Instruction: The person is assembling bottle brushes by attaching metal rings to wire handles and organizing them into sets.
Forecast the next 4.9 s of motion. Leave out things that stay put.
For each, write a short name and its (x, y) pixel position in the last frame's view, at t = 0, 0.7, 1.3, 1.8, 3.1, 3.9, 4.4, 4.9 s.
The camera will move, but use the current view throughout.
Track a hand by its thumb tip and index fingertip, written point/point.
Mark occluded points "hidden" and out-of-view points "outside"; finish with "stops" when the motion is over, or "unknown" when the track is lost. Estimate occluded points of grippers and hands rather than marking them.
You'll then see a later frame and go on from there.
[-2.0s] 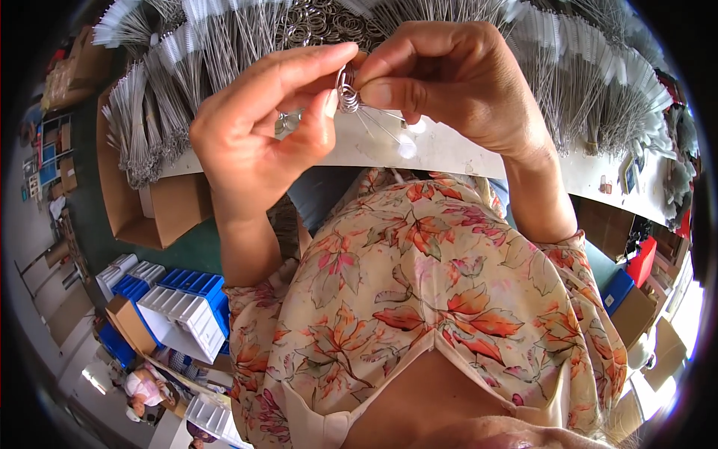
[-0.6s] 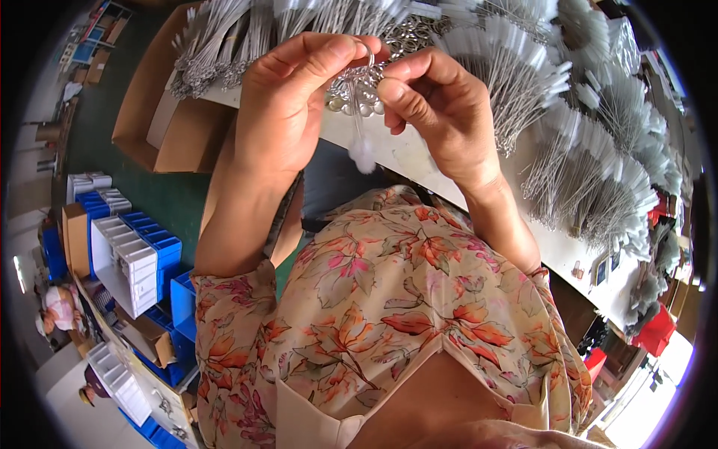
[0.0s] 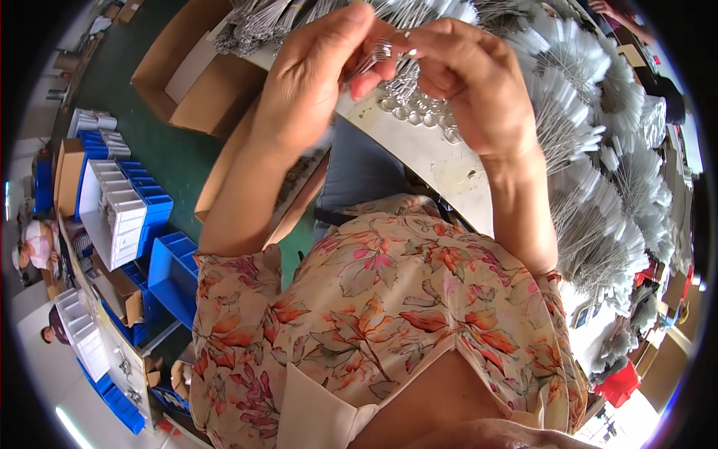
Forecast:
bottle brush set on a metal ring: (368, 65) (281, 157) hidden hidden hidden hidden hidden hidden
bunch of white bottle brushes: hidden hidden hidden hidden outside outside (437, 60) (499, 167)
left hand: (352, 11)/(400, 47) (303, 176)/(297, 162) outside outside outside (362, 3)/(380, 12) (545, 65)/(551, 68) (554, 139)/(560, 134)
right hand: (431, 35)/(402, 44) (427, 142)/(419, 146) (569, 153)/(557, 150) (595, 91)/(592, 94) (594, 125)/(596, 126) (628, 160)/(627, 158) (671, 120)/(661, 117) (578, 128)/(561, 117)

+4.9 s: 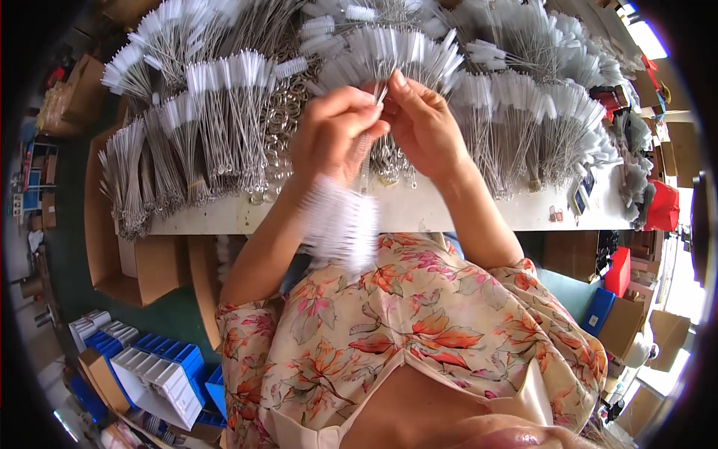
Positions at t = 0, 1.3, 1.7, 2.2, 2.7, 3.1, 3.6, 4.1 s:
bunch of white bottle brushes: (350, 196) (436, 179) (420, 172) (419, 173) (375, 156) (407, 165) (430, 166) (357, 160)
metal split ring: hidden hidden hidden hidden (326, 128) (327, 153) (333, 163) (322, 152)
left hand: (381, 118)/(378, 111) (285, 124)/(277, 126) (286, 116)/(281, 121) (310, 157)/(306, 148) (319, 122)/(320, 115) (318, 147)/(325, 132) (324, 158)/(333, 140) (318, 163)/(317, 126)
right hand: (403, 75)/(377, 84) (382, 173)/(380, 169) (363, 157)/(357, 153) (363, 156)/(360, 156) (346, 141)/(340, 139) (340, 182)/(334, 172) (350, 187)/(344, 178) (349, 144)/(337, 151)

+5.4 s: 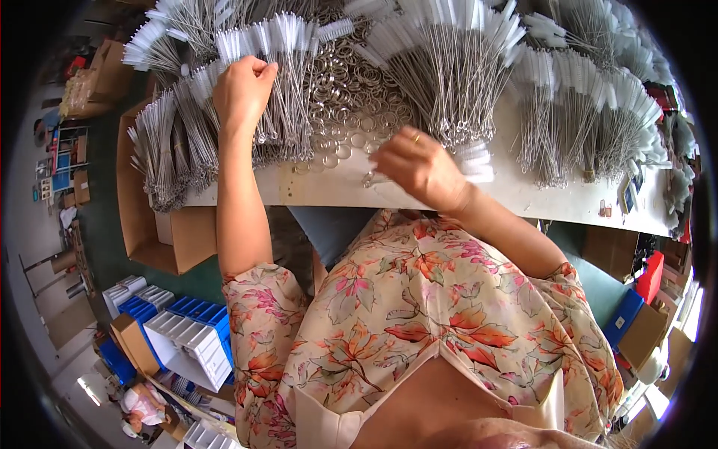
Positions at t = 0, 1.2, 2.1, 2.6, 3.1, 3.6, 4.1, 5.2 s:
bunch of white bottle brushes: (440, 171) (446, 169) (446, 169) (446, 169) (446, 169) (446, 169) (446, 169) (413, 159)
metal split ring: (369, 180) (365, 181) (365, 181) (365, 181) hidden hidden hidden (389, 135)
bunch of thin bottle brushes: hidden hidden (153, 114) (277, 58) (366, 172) (428, 150) (498, 219) (430, 155)
left hand: (277, 65)/(261, 72) (170, 128)/(172, 132) (156, 124)/(157, 125) (264, 58)/(289, 53) (413, 84)/(413, 74) (448, 234)/(438, 46) (437, 207)/(426, 174) (381, 142)/(387, 109)
right hand: (391, 167)/(379, 162) (553, 104)/(552, 104) (624, 98)/(626, 103) unknown

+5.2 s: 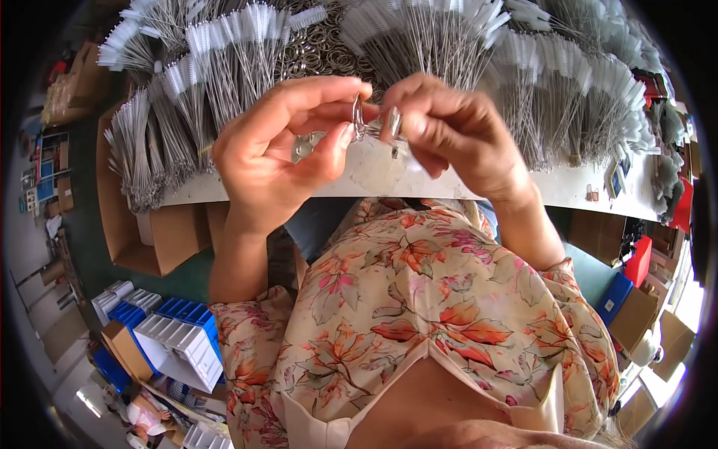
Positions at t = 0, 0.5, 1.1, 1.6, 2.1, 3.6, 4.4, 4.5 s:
bunch of white bottle brushes: (387, 144) (372, 115) (369, 113) (351, 104) (361, 122) (260, 247) hidden hidden
metal split ring: (358, 118) (350, 74) (357, 76) (350, 60) (320, 75) hidden hidden hidden
bunch of thin bottle brushes: (404, 137) (373, 96) (376, 105) (361, 102) (363, 121) (259, 247) hidden hidden
left hand: (350, 127)/(356, 90) (319, 89)/(325, 37) (323, 80)/(346, 32) (328, 40)/(351, 34) (310, 61)/(332, 47) (288, 232)/(285, 230) (175, 14)/(180, 16) (182, 16)/(171, 13)
right hand: (405, 118)/(393, 131) (382, 62)/(362, 73) (385, 82)/(374, 78) (397, 78)/(382, 86) (369, 79)/(361, 80) (332, 167)/(326, 161) (416, 116)/(412, 103) (458, 89)/(454, 78)

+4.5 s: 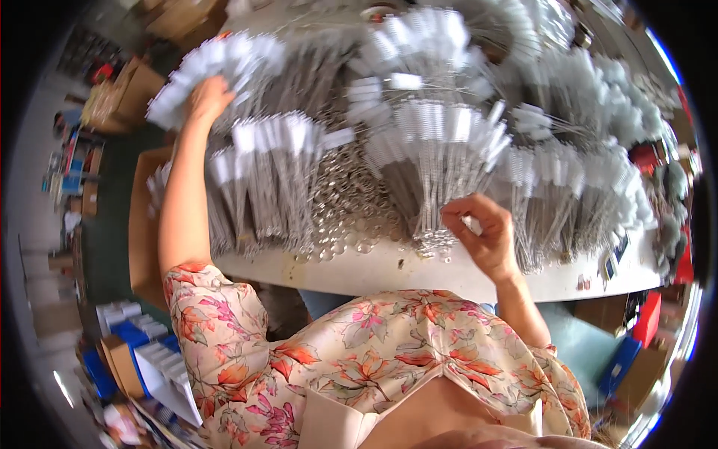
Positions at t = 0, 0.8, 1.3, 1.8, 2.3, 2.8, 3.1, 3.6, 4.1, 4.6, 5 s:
bunch of white bottle brushes: hidden (241, 60) (270, 72) (225, 41) (149, 157) (187, 215) (214, 229) (297, 173) (373, 268) (384, 266) (419, 312)
left hand: (231, 93)/(221, 87) (247, 59)/(250, 56) (286, 82)/(282, 87) (244, 47)/(247, 46) (166, 166)/(177, 150) (195, 231)/(202, 211) (220, 246)/(236, 235) (309, 203)/(321, 186) (398, 211)/(386, 200) (389, 313)/(372, 200) (389, 315)/(385, 305)
right hand: (449, 219)/(447, 211) (434, 50)/(437, 47) (534, 40)/(531, 46) (564, 139)/(556, 119) (586, 78)/(591, 85) (577, 54)/(575, 48) (494, 89)/(498, 83) (526, 32)/(508, 43) (429, 176)/(403, 180) (368, 254)/(361, 254) (393, 305)/(395, 314)

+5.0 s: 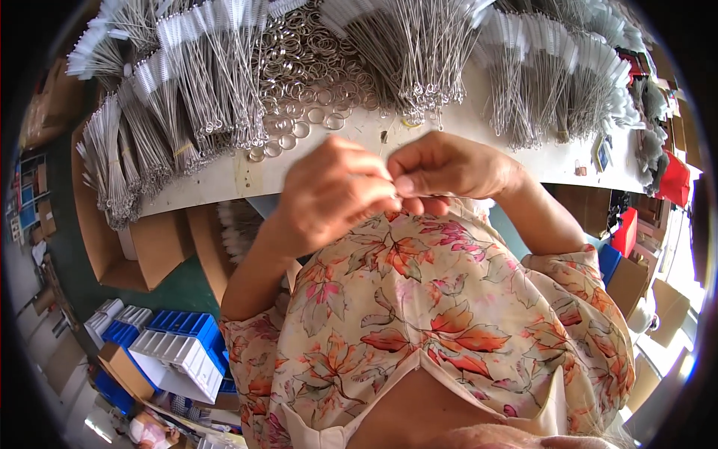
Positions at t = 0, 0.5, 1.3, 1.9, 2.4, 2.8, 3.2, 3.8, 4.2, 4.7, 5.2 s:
bunch of white bottle brushes: (438, 185) (498, 154) (448, 96) (407, 73) (432, 97) (456, 89) (456, 86) (415, 101) (358, 96) (336, 114) (406, 143)
metal split ring: hidden hidden (352, 75) (320, 69) (340, 89) (328, 127) (326, 133) (323, 115) (320, 87) (298, 103) (328, 163)
left hand: (395, 198)/(387, 182) (345, 102)/(342, 94) (341, 67)/(343, 40) (324, 84)/(300, 31) (320, 122)/(326, 55) (313, 131)/(328, 92) (312, 144)/(324, 99) (323, 126)/(316, 79) (318, 99)/(305, 57) (290, 109)/(298, 78) (126, 127)/(127, 134)
right hand: (397, 183)/(401, 199) (437, 151)/(438, 149) (368, 119)/(367, 104) (381, 66)/(373, 70) (356, 138)/(354, 124) (371, 155)/(358, 138) (369, 149)/(364, 134) (364, 136)/(359, 120) (348, 82)/(335, 87) (328, 114)/(322, 118) (357, 167)/(346, 161)

